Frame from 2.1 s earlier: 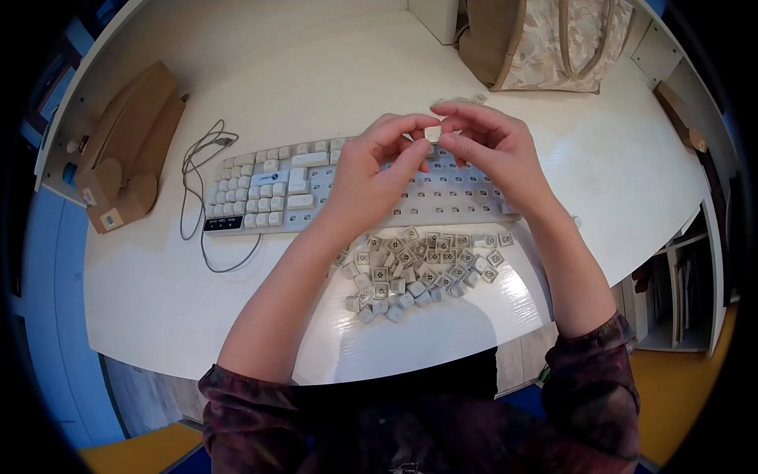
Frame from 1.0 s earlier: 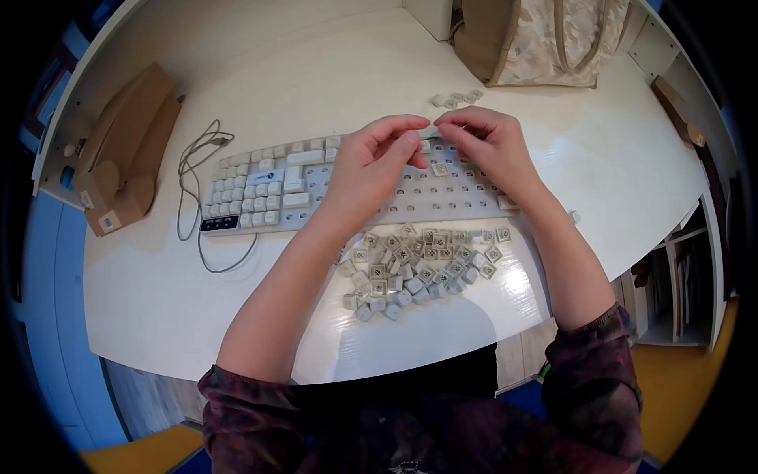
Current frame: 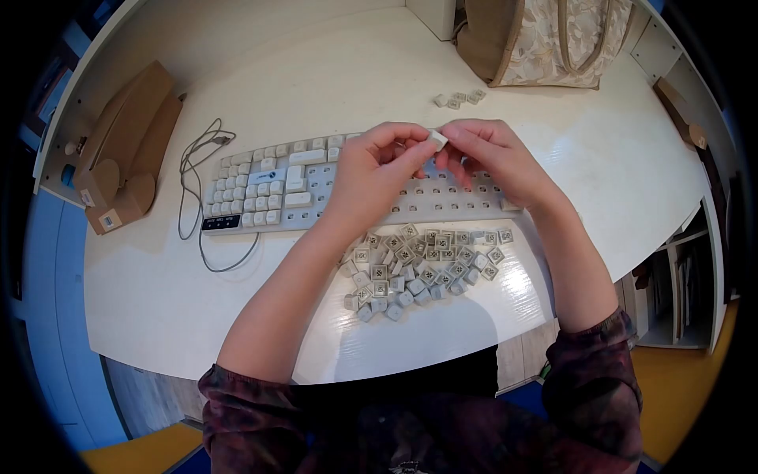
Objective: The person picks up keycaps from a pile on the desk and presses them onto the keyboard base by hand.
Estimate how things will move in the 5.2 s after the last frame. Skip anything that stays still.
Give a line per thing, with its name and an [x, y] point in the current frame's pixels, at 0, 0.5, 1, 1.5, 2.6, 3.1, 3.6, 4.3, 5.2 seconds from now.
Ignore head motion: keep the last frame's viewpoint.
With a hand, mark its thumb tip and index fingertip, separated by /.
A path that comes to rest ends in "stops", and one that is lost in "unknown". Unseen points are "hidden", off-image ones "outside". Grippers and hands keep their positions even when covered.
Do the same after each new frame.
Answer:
white keycap: [473, 98] [473, 98] [473, 98] [473, 98] [473, 98] [473, 98] [473, 98] [475, 99] [448, 117]
left hand: [430, 149]/[430, 137] [419, 133]/[423, 134] [425, 137]/[423, 140] [421, 137]/[425, 133] [444, 194]/[438, 143] [448, 196]/[440, 143] [446, 190]/[438, 147] [445, 191]/[438, 149] [440, 149]/[434, 126]
right hand: [446, 132]/[432, 154] [438, 145]/[429, 123] [435, 147]/[430, 128] [438, 153]/[429, 132] [448, 151]/[449, 140] [450, 150]/[448, 138] [459, 134]/[455, 124] [481, 105]/[472, 87] [460, 114]/[442, 117]

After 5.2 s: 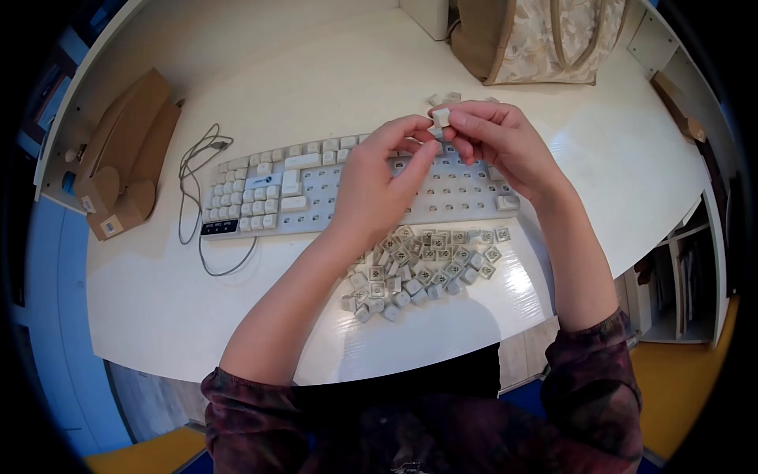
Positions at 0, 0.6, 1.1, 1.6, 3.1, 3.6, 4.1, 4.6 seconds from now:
white keycap: [441, 117] [431, 131] [431, 134] [426, 135] [452, 146] [452, 148] [443, 147] [443, 147]
white keycap: [490, 101] [490, 101] [490, 101] [490, 101] [490, 101] [491, 101] [492, 101] [470, 93]
left hand: [434, 150]/[427, 127] [423, 131]/[426, 134] [422, 131]/[426, 134] [419, 129]/[422, 132] [458, 197]/[451, 144] [453, 190]/[447, 150] [451, 189]/[447, 152] [442, 175]/[441, 139]
right hand: [453, 114]/[436, 117] [439, 140]/[419, 121] [437, 142]/[428, 127] [434, 148]/[427, 126] [458, 153]/[455, 141] [467, 118]/[460, 113] [495, 109]/[496, 97] [476, 91]/[466, 92]

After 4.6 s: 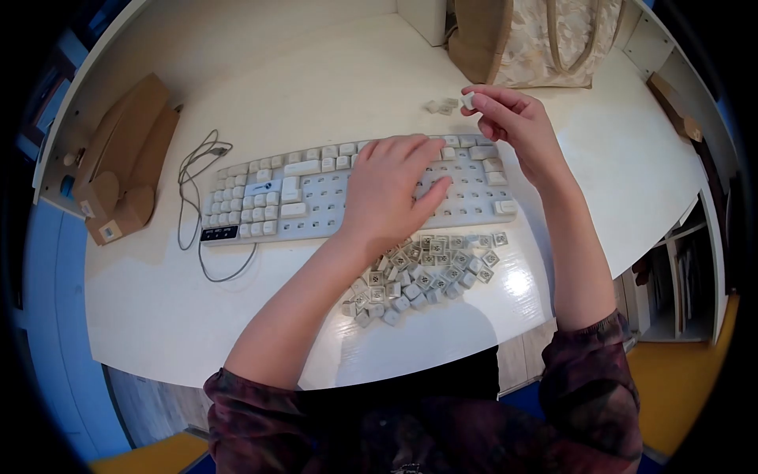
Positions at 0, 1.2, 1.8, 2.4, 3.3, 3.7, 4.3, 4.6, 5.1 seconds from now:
white keycap: [469, 101] [432, 137] [467, 137] [468, 150] [476, 151] [475, 149] [471, 148] stops
left hand: [441, 181]/[440, 145] [426, 137]/[429, 142] [447, 182]/[438, 139] [466, 212]/[459, 152] [475, 195]/[467, 151] [475, 189]/[464, 149] [472, 193]/[464, 143] [471, 197]/[460, 142] [466, 195]/[456, 146]
right hand: [474, 98]/[464, 98] [446, 147]/[432, 123] [471, 142]/[469, 132] [469, 159]/[468, 150] [491, 88]/[480, 105] [485, 96]/[476, 110] [466, 139]/[459, 135] [465, 140]/[454, 134] [469, 145]/[455, 133]

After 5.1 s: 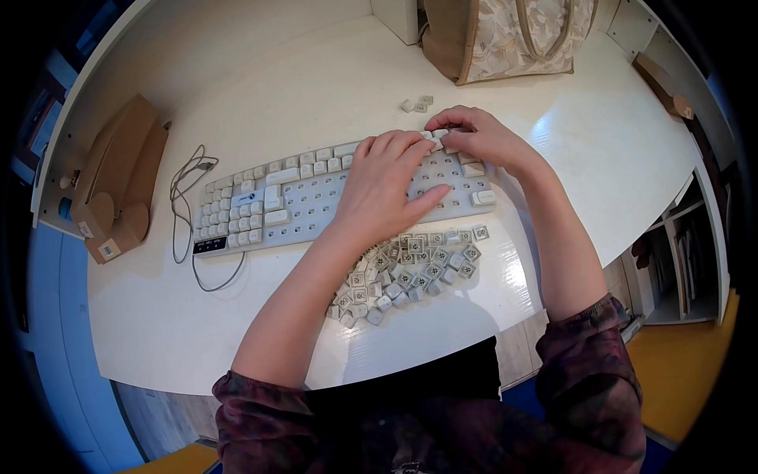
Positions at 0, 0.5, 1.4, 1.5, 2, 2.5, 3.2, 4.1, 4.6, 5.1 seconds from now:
right hand: [442, 140]/[430, 130] [431, 137]/[426, 131] [439, 147]/[442, 139] [438, 150]/[441, 142] [441, 151]/[448, 143] stops

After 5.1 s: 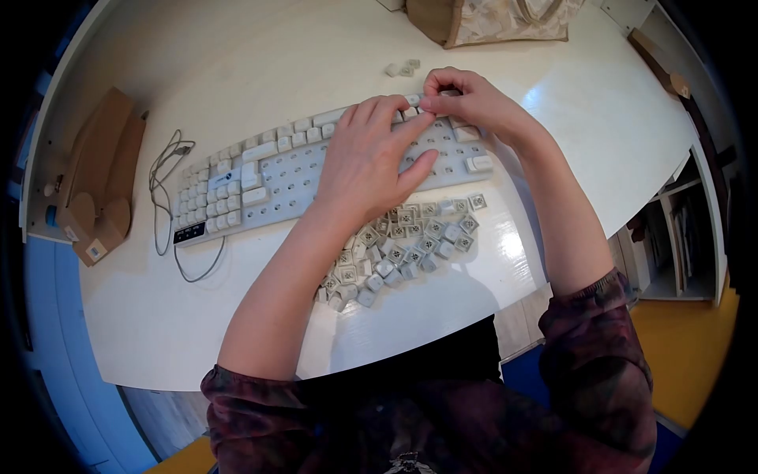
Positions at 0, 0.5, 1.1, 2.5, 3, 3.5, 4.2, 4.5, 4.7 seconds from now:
small bunch of white keycaps: [403, 69] [403, 69] [403, 69] [403, 69] [403, 69] [403, 69] [403, 69] [377, 59] [410, 51]
left hand: [428, 154]/[427, 115] [426, 155]/[427, 118] [425, 154]/[413, 122] [425, 154]/[417, 108] [424, 155]/[419, 107] [426, 154]/[420, 115] [425, 155]/[414, 113] [415, 154]/[404, 111] [405, 142]/[393, 103]
right hand: [423, 108]/[437, 107] [419, 107]/[425, 107] [434, 108]/[430, 100] [431, 116]/[429, 104] [430, 115]/[428, 103] [428, 115]/[430, 108] [397, 79]/[394, 56] [376, 67]/[379, 58] [409, 62]/[403, 59]

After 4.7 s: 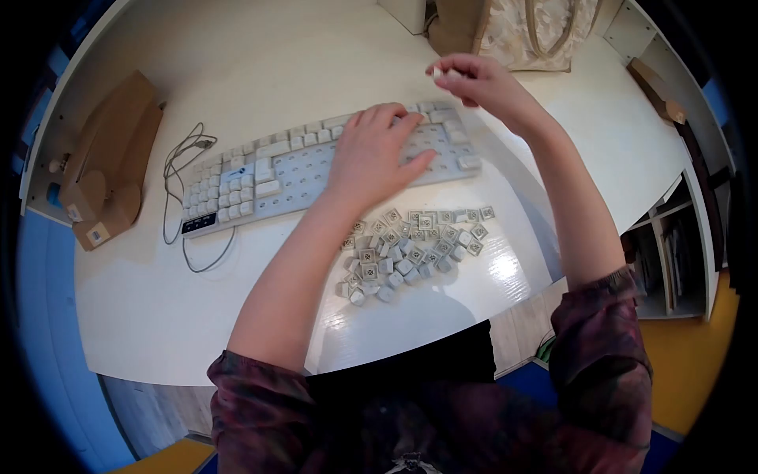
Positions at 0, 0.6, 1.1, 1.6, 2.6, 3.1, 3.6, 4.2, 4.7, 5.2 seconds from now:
white keycap: hidden hidden [528, 185] [371, 149] [383, 168] [381, 168] [380, 169] [378, 165] [426, 100] [425, 121]
left hand: [425, 154]/[416, 119] [413, 145]/[404, 117] [428, 146]/[433, 113] [375, 179]/[362, 140] [372, 192]/[375, 160] [369, 191]/[373, 160] [372, 189]/[371, 158] [372, 186]/[372, 154] [377, 200]/[376, 164] [380, 205]/[378, 173]
right hand: [435, 84]/[428, 80] [502, 202]/[492, 178] [534, 198]/[530, 176] [374, 159]/[374, 144] [396, 163]/[380, 150] [397, 172]/[379, 153] [399, 173]/[378, 150] [385, 176]/[377, 150] [430, 106]/[427, 91] [433, 125]/[427, 111]

